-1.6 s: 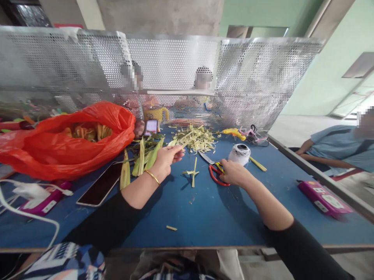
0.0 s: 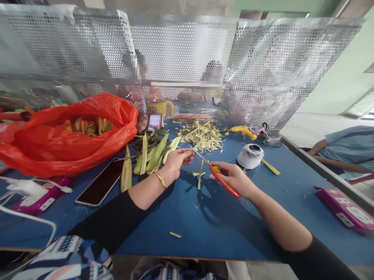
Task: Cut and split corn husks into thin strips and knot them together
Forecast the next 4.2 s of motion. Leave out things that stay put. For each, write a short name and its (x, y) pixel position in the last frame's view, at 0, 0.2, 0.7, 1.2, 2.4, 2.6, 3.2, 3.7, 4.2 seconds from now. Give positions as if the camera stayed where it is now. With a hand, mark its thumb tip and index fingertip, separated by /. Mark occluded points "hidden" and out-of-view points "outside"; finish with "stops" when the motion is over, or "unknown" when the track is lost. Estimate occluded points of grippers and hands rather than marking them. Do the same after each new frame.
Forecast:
red and yellow handled scissors: (215, 170) (215, 170) (240, 169) (258, 195) (248, 191) stops
small corn husk strip: (191, 150) (190, 149) (192, 151) (192, 150) (193, 149) (194, 151) (198, 156) stops
left hand: (192, 152)/(191, 151) (193, 151)/(191, 150) (190, 149)/(189, 149) (189, 148)/(189, 148) (190, 148)/(191, 148) (190, 148)/(192, 149) (199, 156)/(201, 156) stops
right hand: (208, 177)/(205, 170) (207, 176)/(205, 171) (234, 172)/(227, 166) (251, 199)/(250, 191) (215, 158)/(211, 159) (219, 152)/(216, 152) (213, 154)/(210, 157) (225, 164)/(222, 164) (230, 163)/(225, 164)

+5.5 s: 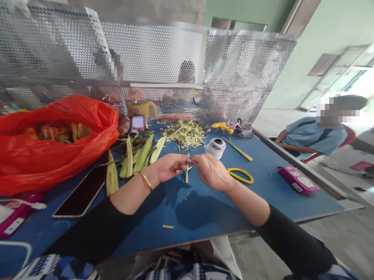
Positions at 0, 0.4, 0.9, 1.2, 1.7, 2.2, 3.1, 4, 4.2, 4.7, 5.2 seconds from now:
red and yellow handled scissors: (236, 174) (236, 174) (236, 174) (236, 174) (236, 174) (229, 179) (214, 167) (238, 177) stops
white thread spool: (216, 149) (216, 149) (215, 152) (219, 147) (223, 145) stops
small corn husk strip: (188, 159) (188, 159) (180, 149) (178, 148) (175, 146) (175, 147) (177, 148) (189, 152) (189, 153) (182, 150) (187, 152)
left hand: (190, 160)/(190, 159) (186, 159)/(189, 158) (178, 151)/(180, 149) (175, 149)/(176, 146) (172, 147)/(174, 142) (172, 147)/(173, 142) (175, 148)/(177, 143) (189, 150)/(189, 152) (189, 152)/(189, 152) (184, 151)/(181, 149) (189, 154)/(186, 152)
right hand: (196, 164)/(189, 164) (195, 179)/(191, 179) (210, 149)/(216, 143) (216, 146)/(221, 139) (231, 154)/(232, 146) (242, 185)/(228, 170) (206, 156)/(209, 166) (192, 169)/(189, 163) (178, 168)/(181, 168) (232, 175)/(233, 183) (246, 148)/(239, 151)

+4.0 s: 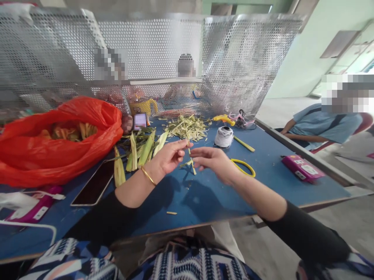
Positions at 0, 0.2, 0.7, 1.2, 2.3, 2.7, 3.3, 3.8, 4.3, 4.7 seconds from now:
knotted corn husk cross: (192, 163) (192, 163) (192, 163) (192, 163) (192, 163) (191, 161) (191, 152) stops
small corn husk strip: (189, 144) (189, 144) (182, 143) (187, 144) (197, 147) (196, 149) (195, 148) hidden hidden hidden
left hand: (189, 142)/(189, 143) (189, 144)/(189, 144) (185, 143)/(182, 142) (189, 145)/(186, 144) (193, 149)/(190, 157) (195, 156)/(191, 161) (196, 158)/(194, 154) (195, 152)/(194, 152) stops
right hand: (192, 159)/(190, 154) (178, 159)/(182, 159) (233, 165)/(234, 173) (245, 136)/(238, 140) (195, 147)/(199, 152) (194, 150)/(197, 154) (195, 148)/(197, 151) (195, 149)/(196, 151) (194, 153)/(195, 154) (193, 153)/(196, 155)

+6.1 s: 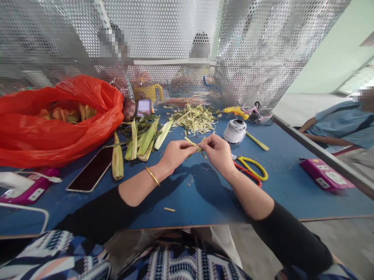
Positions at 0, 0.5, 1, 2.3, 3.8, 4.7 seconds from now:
knotted corn husk cross: (197, 146) (197, 145) (197, 146) (190, 150) stops
right hand: (200, 144)/(204, 148) (201, 143)/(206, 136) (199, 143)/(202, 142) (196, 146)/(191, 149) (197, 145)/(198, 151) (200, 133)/(209, 151)

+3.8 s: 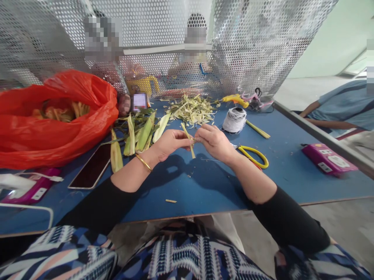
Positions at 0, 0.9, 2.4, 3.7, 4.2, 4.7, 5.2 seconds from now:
knotted corn husk cross: (190, 141) (190, 141) (183, 138) (181, 135) (192, 143) (183, 136) (190, 147)
left hand: (199, 143)/(194, 143) (196, 142)/(194, 145) (186, 134)/(187, 136) (186, 133)/(186, 132) (200, 148)/(193, 140) (187, 135)/(188, 134) (201, 152)/(194, 150)
right hand: (196, 136)/(196, 143) (198, 124)/(208, 142) (197, 137)/(199, 138) (191, 140)/(191, 146) (191, 135)/(197, 138) (189, 144)/(189, 149) (189, 138)/(194, 142)

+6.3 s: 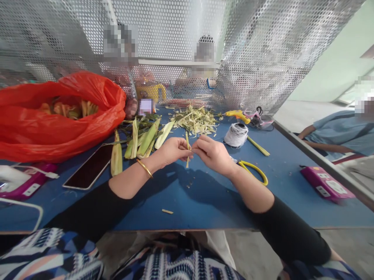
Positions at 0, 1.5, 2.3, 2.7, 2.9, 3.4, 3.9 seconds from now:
knotted corn husk cross: (188, 150) (187, 146) (190, 146) (187, 145) (188, 143) (194, 162) (188, 165)
left hand: (199, 156)/(190, 151) (196, 147)/(192, 146) (200, 150)/(193, 145) (196, 143)/(191, 145) (191, 146)/(190, 145) (195, 169)/(189, 162) (181, 161)/(184, 162)
right hand: (193, 149)/(193, 154) (192, 149)/(198, 155) (192, 147)/(197, 151) (191, 150)/(197, 156) (195, 145)/(198, 149) (194, 157)/(196, 159) (193, 160)/(198, 161)

